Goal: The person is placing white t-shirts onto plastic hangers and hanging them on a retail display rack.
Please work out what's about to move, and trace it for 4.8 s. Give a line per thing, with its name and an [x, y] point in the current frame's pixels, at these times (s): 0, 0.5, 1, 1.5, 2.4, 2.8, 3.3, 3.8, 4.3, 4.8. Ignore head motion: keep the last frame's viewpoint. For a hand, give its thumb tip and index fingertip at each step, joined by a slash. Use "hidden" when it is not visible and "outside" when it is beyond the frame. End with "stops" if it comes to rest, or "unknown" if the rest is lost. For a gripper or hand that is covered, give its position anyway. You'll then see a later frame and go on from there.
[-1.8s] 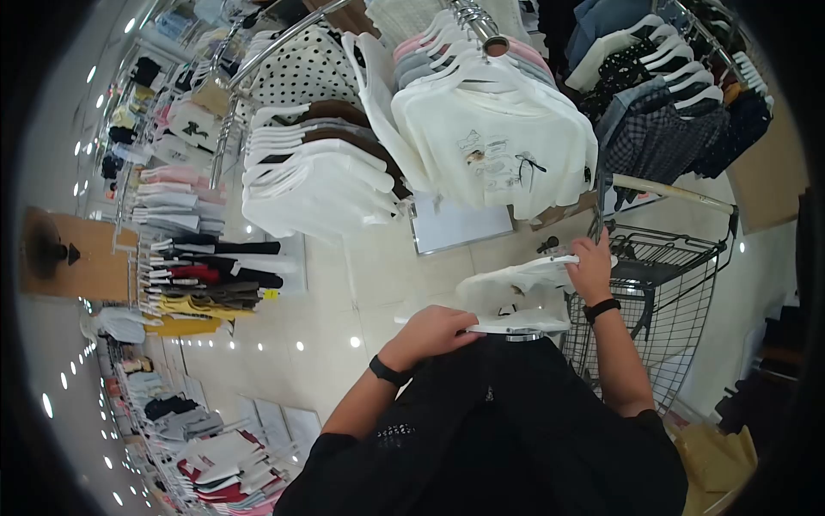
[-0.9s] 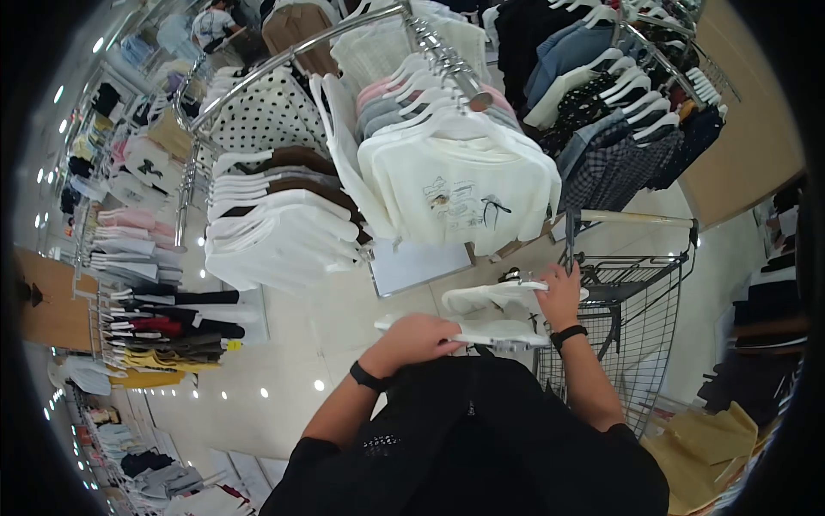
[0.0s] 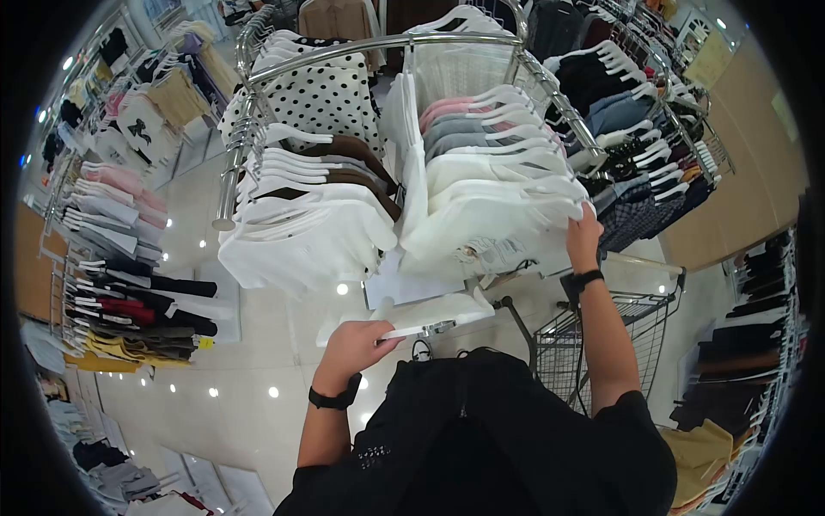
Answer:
white pink-print shirts on hangers: [415, 317] [426, 326] [417, 313] [471, 270] [536, 228] [516, 198] [491, 185] stops
white bow-print shirt on hanger: [496, 239] [517, 261] [518, 299] [568, 332] [526, 334] [537, 269] [522, 241] [534, 239] [528, 230] [508, 230]
white bow-print shirts on hangers: [496, 204] [516, 235] [519, 294] [555, 326] [517, 324] [527, 242] [512, 217] [522, 213] [518, 203] [501, 195]
left hand: [399, 335]/[391, 332] [405, 333]/[397, 330] [376, 288]/[367, 284] [487, 236]/[466, 230] [532, 190]/[515, 189] [514, 199]/[504, 175] [485, 231]/[478, 223] [495, 223]/[484, 223] [484, 213]/[474, 215] [418, 120]/[421, 117]
right hand: [571, 212]/[575, 200] [589, 243]/[589, 235] [584, 289]/[589, 290] [607, 331]/[614, 331] [576, 334]/[578, 327] [596, 227]/[596, 220] [572, 203]/[570, 190] [582, 206]/[577, 187] [572, 195]/[572, 183] [577, 229]/[590, 215]

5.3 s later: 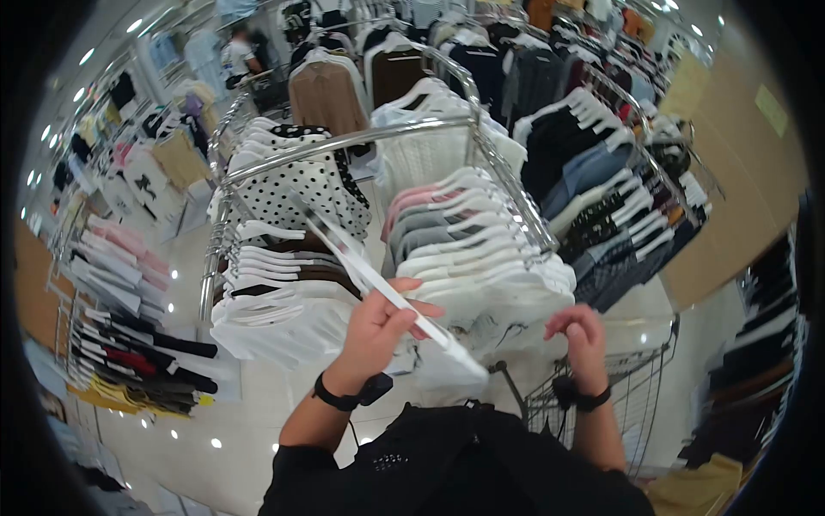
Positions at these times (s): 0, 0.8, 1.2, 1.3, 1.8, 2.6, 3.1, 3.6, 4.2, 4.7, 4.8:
white long-sleeve printed shirt: [425, 348] [504, 347] [487, 314] [486, 308] [489, 311] [468, 307] [469, 310] [463, 316] [468, 309] [481, 314] [481, 314]
white plastic hanger: [384, 286] [529, 292] [508, 272] [507, 265] [505, 270] [494, 273] [491, 272] [488, 274] [493, 272] [501, 272] [501, 272]
left hand: [410, 305]/[419, 285] [490, 382]/[492, 378] [407, 454]/[404, 454] [406, 466]/[402, 467] [421, 432]/[421, 432] [392, 431]/[393, 431] [368, 411]/[372, 412] [368, 417]/[373, 416] [371, 430]/[376, 426] [408, 422]/[409, 423] [414, 423]/[414, 423]
right hand: [567, 327]/[557, 316] [556, 293]/[567, 294] [534, 273]/[543, 272] [531, 266]/[539, 265] [531, 275]/[538, 274] [517, 277]/[525, 278] [527, 270]/[531, 242] [526, 274]/[531, 254] [527, 277]/[532, 253] [558, 359]/[571, 335] [558, 359]/[567, 339]

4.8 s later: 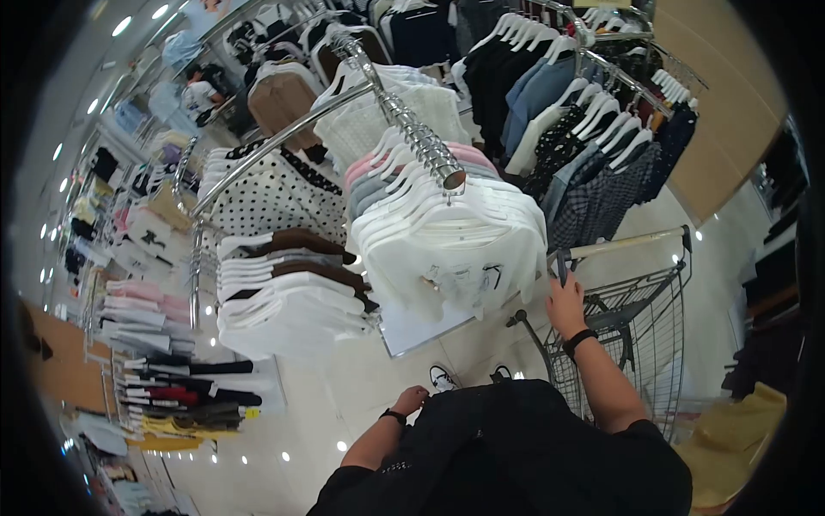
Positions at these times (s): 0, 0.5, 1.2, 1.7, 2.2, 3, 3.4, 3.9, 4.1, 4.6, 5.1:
metal shopping cart: [625, 329] [627, 317] [621, 315] [619, 323] [618, 328] [616, 337] [619, 346] [615, 357] [616, 355] [623, 349] [622, 332]
left hand: [425, 390]/[427, 390] [439, 412]/[439, 413] [426, 405]/[427, 405] [391, 382]/[393, 382] [391, 406]/[395, 408] [422, 432]/[421, 431] [410, 452]/[409, 452] [385, 454]/[389, 455] [386, 450]/[388, 451] [394, 407]/[396, 410] [434, 347]/[437, 349]
right hand: [549, 298]/[553, 275] [551, 289]/[553, 282] [546, 285]/[548, 280] [549, 283]/[550, 279] [547, 284]/[549, 281] [548, 324]/[549, 302] [549, 354]/[555, 340] [549, 361]/[559, 353] [554, 352]/[571, 343] [555, 322]/[564, 323] [553, 308]/[561, 309]

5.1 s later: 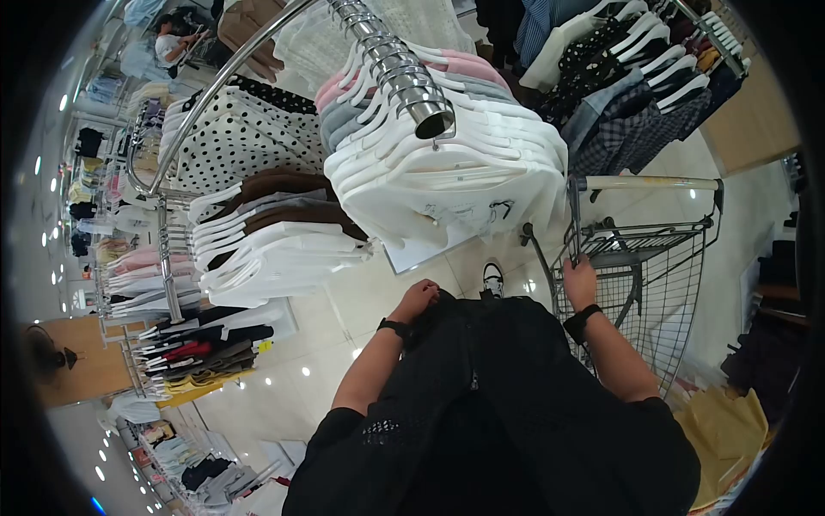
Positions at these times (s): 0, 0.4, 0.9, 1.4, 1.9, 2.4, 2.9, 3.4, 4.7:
white long-sleeve printed shirt: [458, 196] [458, 196] [488, 196] [504, 185] [496, 197] [491, 210] [467, 246] [433, 325] [409, 356]
white plastic hanger: [441, 160] [441, 160] [471, 169] [488, 163] [483, 174] [488, 173] [355, 121] [542, 167] [456, 175]
metal shopping cart: [638, 284] [634, 273] [633, 269] [634, 272] [629, 261] [629, 258] [620, 275] stops
left hand: [434, 285]/[437, 286] [437, 263]/[440, 261] [410, 194]/[402, 187] [431, 205]/[425, 202] [419, 254]/[415, 243] [412, 280]/[423, 268] [424, 309]/[427, 303] [438, 323]/[430, 334] [397, 376]/[401, 365]
right hand: [568, 256]/[577, 256] [567, 241]/[573, 245] [562, 235]/[568, 239] [560, 234]/[567, 240] [560, 234]/[570, 236] [556, 286]/[575, 271] [538, 283]/[544, 267] [498, 206]/[500, 190] [411, 384]/[406, 371]

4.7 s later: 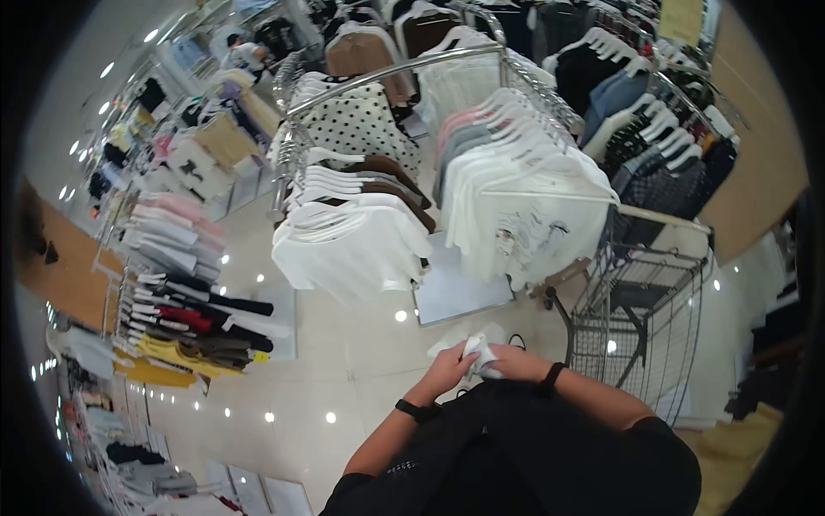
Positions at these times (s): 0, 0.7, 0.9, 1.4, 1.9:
white long-sleeve printed shirt: [472, 351] [521, 396] [595, 410] [617, 432] [579, 417]
left hand: [475, 351]/[475, 346] [503, 397]/[513, 393] [520, 421]/[525, 421] [546, 423]/[547, 411] [431, 452]/[432, 454]
right hand: [485, 362]/[478, 354] [546, 404]/[540, 398] [657, 397]/[650, 387] [704, 414]/[715, 404] [583, 422]/[592, 412]

